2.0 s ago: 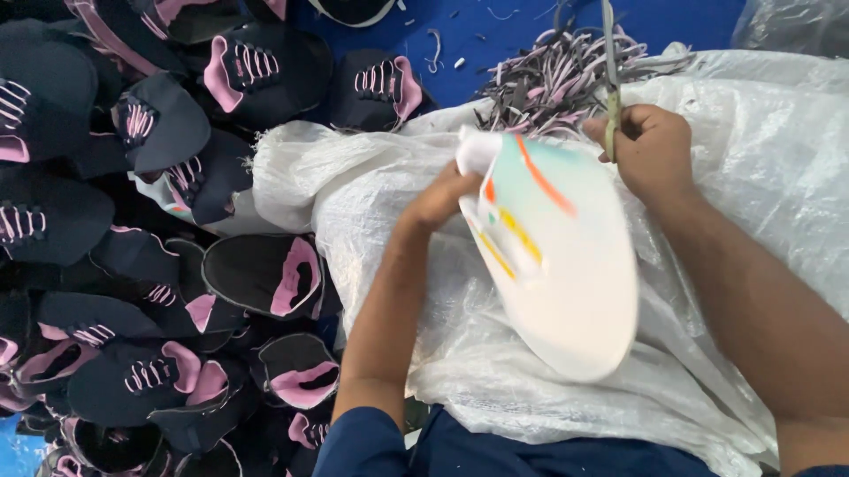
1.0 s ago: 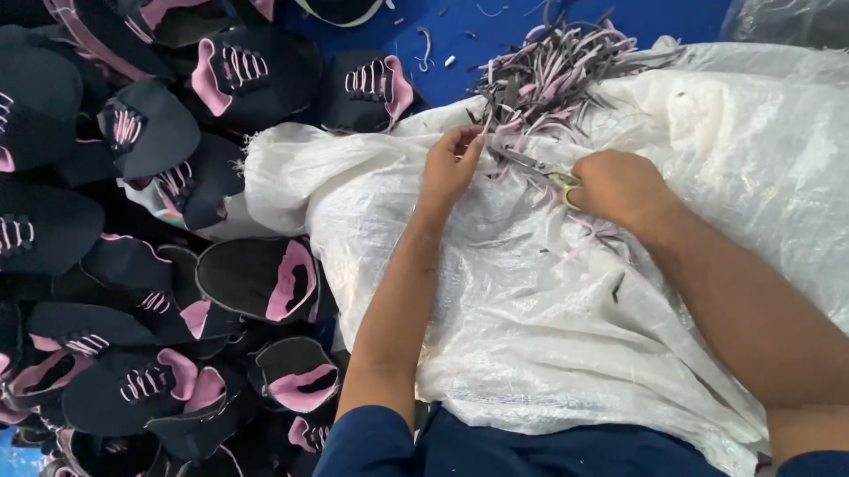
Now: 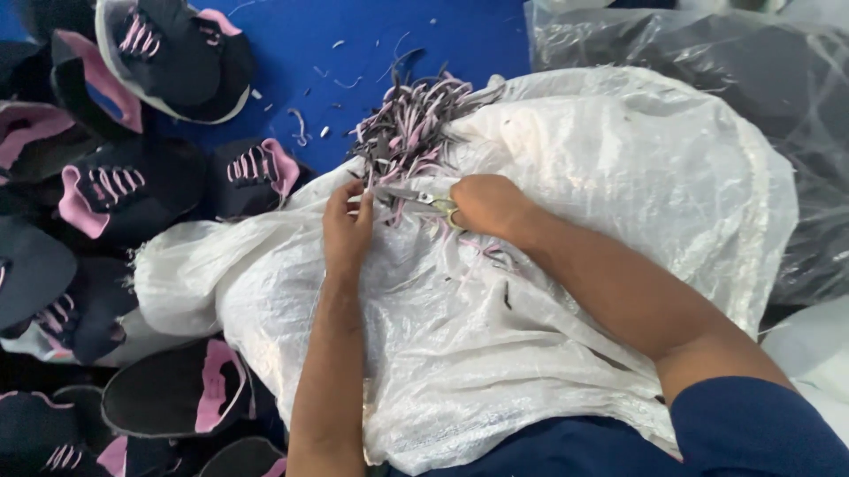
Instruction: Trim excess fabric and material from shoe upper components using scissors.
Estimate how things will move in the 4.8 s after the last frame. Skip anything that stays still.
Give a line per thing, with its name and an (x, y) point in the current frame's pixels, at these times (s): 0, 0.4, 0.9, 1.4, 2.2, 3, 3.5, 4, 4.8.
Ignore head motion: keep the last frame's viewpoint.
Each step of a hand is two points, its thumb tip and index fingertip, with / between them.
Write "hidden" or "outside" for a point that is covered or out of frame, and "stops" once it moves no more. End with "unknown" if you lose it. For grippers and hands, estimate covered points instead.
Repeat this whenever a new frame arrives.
scissors with yellowish handles: (426, 199) (425, 203) outside outside (469, 37) (416, 116) (440, 117) (434, 83) (417, 244)
white and mint shoe upper: hidden hidden hidden hidden (522, 48) (414, 129) (316, 166) (223, 280) (298, 294)
white and mint shoe upper: hidden hidden hidden hidden outside (497, 102) (404, 227) (225, 219) (237, 253)
white and mint shoe upper: hidden hidden hidden hidden outside (477, 17) (477, 17) (477, 17) hidden
left hand: (369, 195)/(360, 184) (375, 195)/(366, 184) (432, 240)/(422, 220) (435, 225)/(427, 215) (426, 215)/(417, 208) (381, 185)/(353, 153) (320, 208)/(286, 176) (245, 325)/(192, 301) (324, 384)/(304, 384)
right hand: (460, 219)/(468, 210) (460, 224)/(468, 212) outside outside (452, 113)/(449, 113) (423, 203)/(399, 186) (456, 190)/(424, 165) (418, 131)/(430, 139) (417, 265)/(437, 294)

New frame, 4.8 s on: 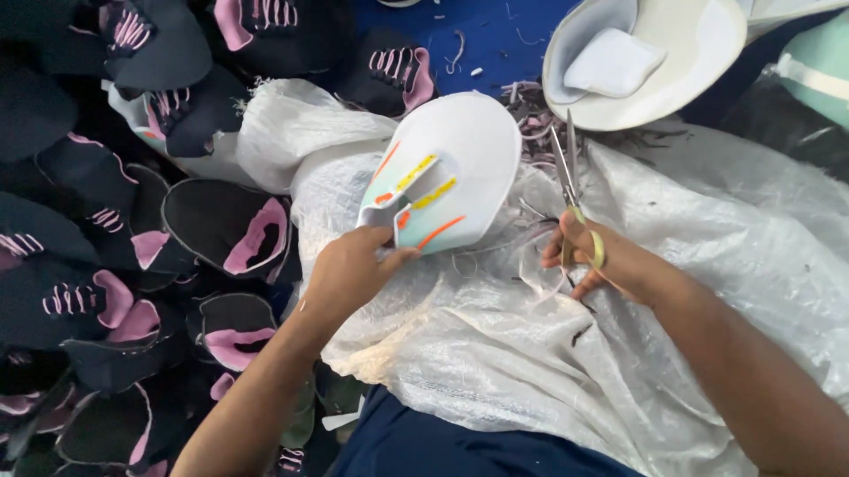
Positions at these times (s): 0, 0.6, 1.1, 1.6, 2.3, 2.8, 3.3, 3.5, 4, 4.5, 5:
scissors with yellowish handles: (573, 199) (561, 201) (561, 196) (561, 182) (536, 212) (514, 239) (492, 251) (496, 252) (501, 242) (486, 247) (480, 252)
white and mint shoe upper: (444, 172) (445, 173) (445, 169) (469, 199) (413, 262) (412, 265) (414, 269) (414, 268) stops
left hand: (419, 258)/(393, 248) (413, 251)/(393, 252) (410, 243)/(395, 247) (425, 271)/(412, 258) (432, 257)/(416, 226) (433, 217)/(422, 219) (433, 215)/(422, 215) (433, 215)/(422, 214) (412, 258)/(408, 211) (410, 223)/(406, 223) (427, 227)/(431, 213)
right hand: (572, 214)/(547, 253) (565, 214)/(549, 255) (564, 211)/(549, 253) (546, 222)/(551, 233) (555, 254)/(562, 242) (537, 278)/(558, 252) (522, 282)/(541, 260) (526, 277)/(542, 259) (517, 281)/(549, 251) (504, 284)/(534, 263) (502, 288)/(528, 273)

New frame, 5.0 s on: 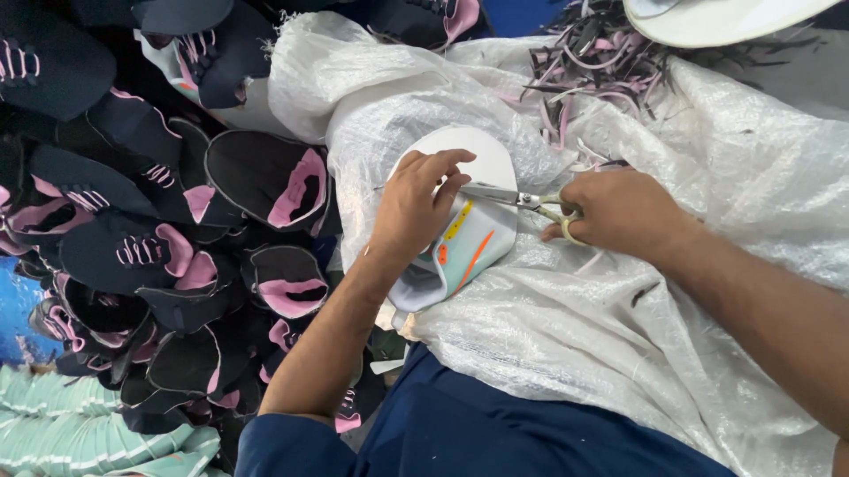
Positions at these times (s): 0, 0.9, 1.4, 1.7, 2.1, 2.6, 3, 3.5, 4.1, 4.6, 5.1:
scissors with yellowish handles: (525, 200) (595, 128) (572, 175) (599, 184) (611, 195) (566, 198) (558, 200) (565, 177) (566, 183) (572, 180) (613, 122)
white and mint shoe upper: (455, 219) (441, 194) (476, 189) (468, 184) (466, 184) (470, 184) (470, 182) (473, 181) (478, 178) (472, 181) (442, 75)
left hand: (463, 178)/(467, 161) (429, 219)/(415, 187) (466, 198)/(462, 180) (501, 203)/(488, 170) (512, 205)/(504, 194) (495, 155)/(477, 156) (496, 161)/(478, 159) (494, 147)/(475, 151) (436, 106)/(379, 49) (379, 169)/(401, 164) (443, 142)/(436, 98)
right hand: (550, 239)/(581, 221) (587, 179)/(630, 168) (598, 204)/(617, 186) (612, 241)/(656, 195) (632, 240)/(668, 208) (603, 236)/(617, 203) (616, 218)/(614, 206) (588, 215)/(614, 184) (593, 214)/(613, 199) (611, 212)/(620, 195) (607, 171)/(649, 154)

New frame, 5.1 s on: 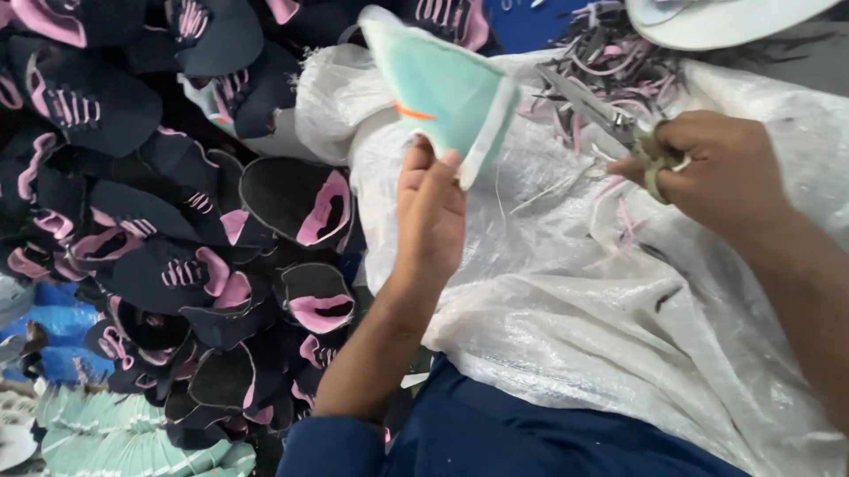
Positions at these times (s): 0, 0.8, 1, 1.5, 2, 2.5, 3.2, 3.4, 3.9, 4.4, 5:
scissors with yellowish handles: (621, 127) (616, 149) (631, 130) (682, 96) (658, 111) (602, 154) (623, 126) (621, 125) (594, 171) (601, 158) (604, 159)
white and mint shoe upper: (444, 95) (541, 110) (557, 120) (596, 126) (496, 94) (522, 92) (505, 90) (486, 95) (467, 104) (494, 109) (480, 102)
left hand: (446, 157)/(440, 117) (561, 205)/(559, 153) (579, 215)/(578, 168) (561, 212)/(574, 178) (501, 173)/(494, 135) (507, 177)/(506, 143) (513, 180)/(506, 131) (479, 162)/(464, 121) (368, 128)/(388, 96) (397, 132)/(417, 98) (401, 135)/(434, 98)
right hand: (618, 177)/(660, 158) (606, 203)/(641, 183) (624, 175)/(674, 164) (658, 143)/(672, 138) (631, 175)/(655, 156) (594, 226)/(637, 189) (603, 183)/(648, 182) (601, 196)/(645, 178) (591, 243)/(629, 195) (607, 208)/(645, 204) (607, 207)/(646, 201)

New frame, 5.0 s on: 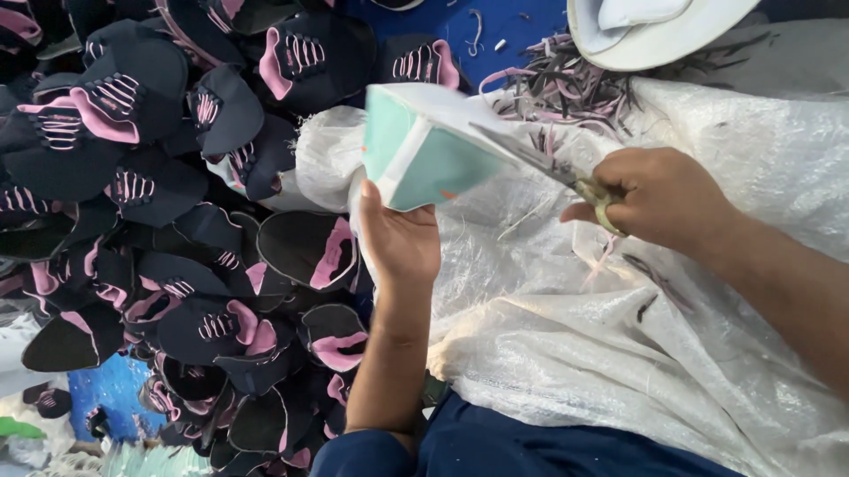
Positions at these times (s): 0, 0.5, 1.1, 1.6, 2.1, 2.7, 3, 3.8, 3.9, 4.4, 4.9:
scissors with yellowish handles: (568, 178) (564, 174) (574, 150) (573, 147) (562, 191) (595, 141) (581, 131) (564, 149) (560, 145) (583, 118) (565, 135)
white and mint shoe upper: (435, 146) (383, 113) (413, 120) (465, 128) (404, 133) (440, 133) (476, 134) (535, 160) (534, 153) (546, 136) (536, 143)
left hand: (368, 184)/(397, 147) (446, 190)/(412, 144) (449, 202)/(426, 152) (487, 218)/(467, 158) (483, 204)/(443, 159) (494, 211)/(458, 163) (546, 243)/(544, 204) (552, 233)/(537, 203) (524, 217)/(521, 199) (476, 220)/(487, 229) (535, 221)/(555, 235)
right hand: (578, 221)/(614, 211) (585, 204)/(614, 191) (572, 201)/(624, 164) (576, 194)/(624, 161) (571, 213)/(613, 188) (580, 188)/(612, 170) (574, 190)/(572, 182) (567, 210)/(576, 195) (567, 204)/(576, 194) (576, 179)/(581, 171) (568, 192)/(575, 188)

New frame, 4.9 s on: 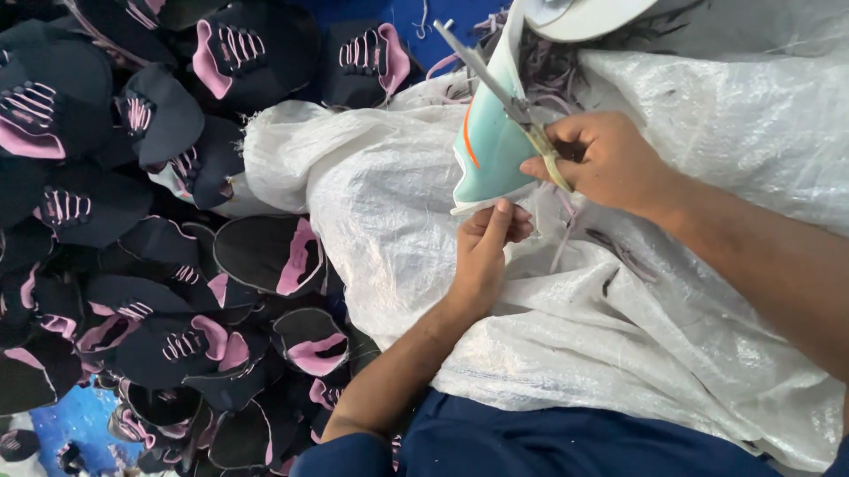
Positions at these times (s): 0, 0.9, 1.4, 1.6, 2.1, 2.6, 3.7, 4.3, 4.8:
scissors with yellowish handles: (521, 115) (545, 87) (530, 109) (535, 121) (507, 173) (530, 122) (522, 133) (533, 138) (618, 58)
white and mint shoe upper: (494, 126) (494, 129) (473, 134) (422, 142) (433, 144) (229, 159) (428, 207) (386, 178) (410, 121)
left hand: (502, 205)/(524, 217) (530, 257)/(536, 248) (472, 199)/(465, 178) (355, 186)/(380, 151) (336, 180)/(368, 158) (400, 187)/(368, 160) (467, 226)/(483, 195) (467, 216)/(450, 168) (315, 229)/(336, 199)
right hand: (530, 174)/(537, 169) (540, 165)/(541, 162) (535, 173)/(530, 161) (556, 161)/(550, 148) (535, 227)/(547, 186) (548, 160)/(579, 155) (525, 184)/(567, 138) (536, 190)/(565, 181) (570, 127)/(589, 123)

